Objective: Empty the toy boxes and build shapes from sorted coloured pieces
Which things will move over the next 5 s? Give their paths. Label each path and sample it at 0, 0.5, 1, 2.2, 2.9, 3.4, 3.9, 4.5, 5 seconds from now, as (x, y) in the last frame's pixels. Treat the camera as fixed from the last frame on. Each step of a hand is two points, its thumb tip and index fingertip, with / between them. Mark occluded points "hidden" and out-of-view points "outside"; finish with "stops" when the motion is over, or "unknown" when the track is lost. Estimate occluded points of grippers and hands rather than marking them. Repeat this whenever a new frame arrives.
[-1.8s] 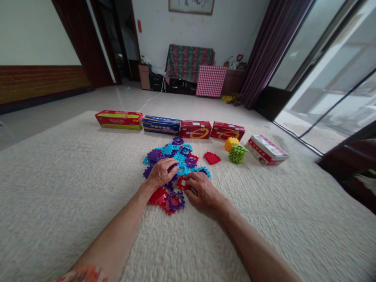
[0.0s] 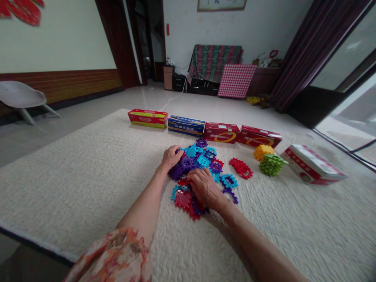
stack of red toy tiles: (184, 201) (184, 201) (184, 201) (187, 202) (189, 204) (202, 194) (233, 192) (218, 193) (243, 184)
red square frame tile: (184, 182) (237, 160) (243, 167) hidden hidden hidden hidden hidden hidden
left hand: (180, 151)/(182, 148) (174, 154)/(177, 151) (174, 157)/(177, 154) (184, 190)/(191, 187) (183, 207)/(193, 194) (194, 198)/(202, 180) (224, 202)/(227, 178) (204, 189)/(218, 175) (210, 174)/(218, 168)
right hand: (192, 182)/(188, 183) (242, 161)/(241, 157) (226, 166)/(221, 164) (203, 206)/(201, 193) (194, 214)/(194, 200) (209, 204)/(208, 186) (236, 197)/(236, 181) (219, 200)/(213, 188) (235, 190)/(236, 174)

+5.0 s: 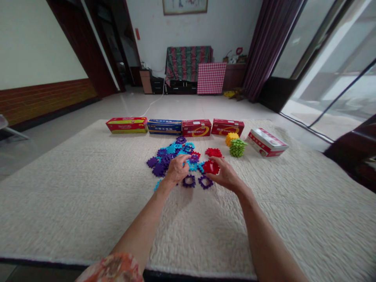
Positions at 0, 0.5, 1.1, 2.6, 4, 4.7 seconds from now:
stack of red toy tiles: (211, 167) (221, 169) (219, 170) (215, 153) stops
left hand: (187, 164)/(193, 158) (212, 181)/(211, 173) (185, 170)/(187, 168) (182, 153)/(185, 154) (183, 153)/(186, 153) (174, 153)/(173, 149)
right hand: (208, 173)/(207, 160) (219, 174)/(220, 162) (217, 174)/(219, 162) (189, 160)/(189, 164) (221, 143)/(219, 144) (195, 159)/(191, 159)

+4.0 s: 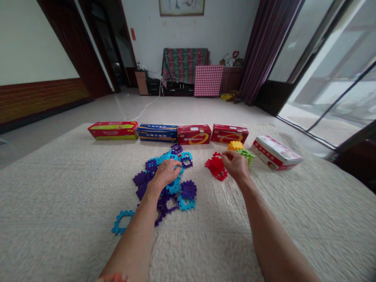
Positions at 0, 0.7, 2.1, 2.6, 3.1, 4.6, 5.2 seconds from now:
red toothed toy tile: hidden hidden hidden hidden (162, 172) (157, 166) (161, 167)
left hand: (179, 167)/(182, 165) (167, 166)/(167, 160) (161, 167)/(162, 162) (160, 167)/(167, 166) (154, 177)/(157, 181) (150, 166)/(152, 161) (157, 166)/(161, 160)
right hand: (224, 155)/(222, 155) (193, 175)/(188, 174) (190, 173)/(185, 173) (191, 173)/(186, 171) (190, 173)/(186, 172) (190, 170)/(186, 169) (190, 169)/(187, 168)

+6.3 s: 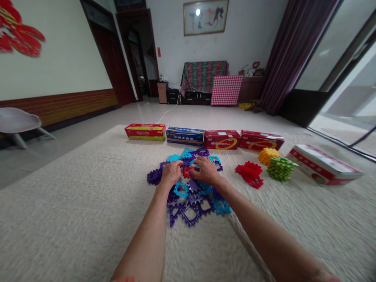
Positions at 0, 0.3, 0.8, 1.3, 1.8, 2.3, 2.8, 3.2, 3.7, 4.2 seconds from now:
red triangle toy tile: (202, 160) (202, 160) (202, 160) (202, 160) (202, 160) (202, 160) (202, 160) (204, 158) (232, 167) (248, 190)
red toothed toy tile: (187, 172) (187, 171) (187, 170) (202, 163) (258, 182) hidden hidden hidden hidden hidden
left hand: (178, 165)/(183, 162) (179, 165)/(184, 162) (178, 165)/(183, 162) (179, 165)/(184, 163) (221, 169)/(228, 165) (250, 170)/(251, 164) (230, 158)/(230, 155) (202, 159)/(202, 160) (230, 168)/(230, 165) (242, 183)/(243, 173)
right hand: (192, 170)/(193, 166) (189, 174)/(193, 169) (190, 173)/(190, 169) (206, 166)/(203, 161) (255, 184)/(254, 175) (257, 183)/(259, 170) (253, 182)/(257, 169) (253, 183)/(257, 169) (255, 182)/(257, 170) (259, 187)/(260, 169)

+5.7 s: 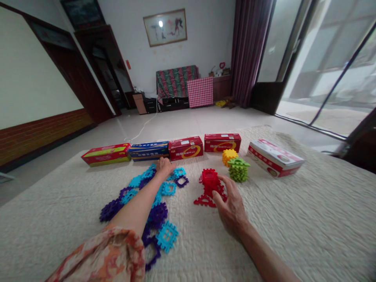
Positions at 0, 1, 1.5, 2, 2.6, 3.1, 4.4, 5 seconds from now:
stack of red toy tiles: (211, 182) (211, 182) (211, 182) (211, 182) (211, 184) (212, 186) (214, 199) (214, 200)
red square frame tile: hidden hidden hidden hidden hidden hidden (205, 185) (206, 176)
pile of blue and purple toy tiles: (147, 202) (139, 214) (136, 213) (131, 211) (130, 216) stops
left hand: (173, 164)/(168, 164) (171, 183)/(171, 183) (178, 232)/(180, 220) (171, 194)/(176, 186) (202, 167)/(204, 163) (205, 167)/(210, 166) (195, 164)/(199, 161) (192, 163)/(194, 160)
right hand: (216, 191)/(216, 178) (215, 191)/(215, 178) (214, 191)/(215, 179) (215, 191)/(215, 179) (217, 192)/(217, 178) (215, 183)/(218, 170) (209, 189)/(205, 186) (208, 173)/(207, 177)

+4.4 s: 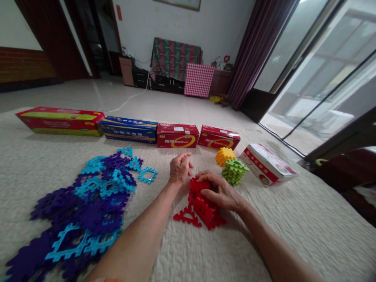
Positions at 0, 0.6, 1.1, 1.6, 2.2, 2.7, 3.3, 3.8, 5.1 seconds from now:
red square frame tile: (199, 185) (200, 174) (198, 166) (195, 162) stops
left hand: (188, 157)/(192, 154) (184, 155)/(186, 151) (181, 155)/(182, 149) (181, 156)/(181, 149) (185, 162)/(189, 163) (167, 165)/(169, 165) (170, 161)/(172, 162) (170, 159)/(172, 158) (169, 158)/(171, 159)
right hand: (202, 191)/(198, 186) (203, 170)/(200, 174) (196, 173)/(194, 166) (196, 166)/(192, 157) (202, 164)/(193, 153) (215, 176)/(209, 170) (208, 189)/(202, 182) (205, 186)/(201, 186) (198, 177)/(200, 172)

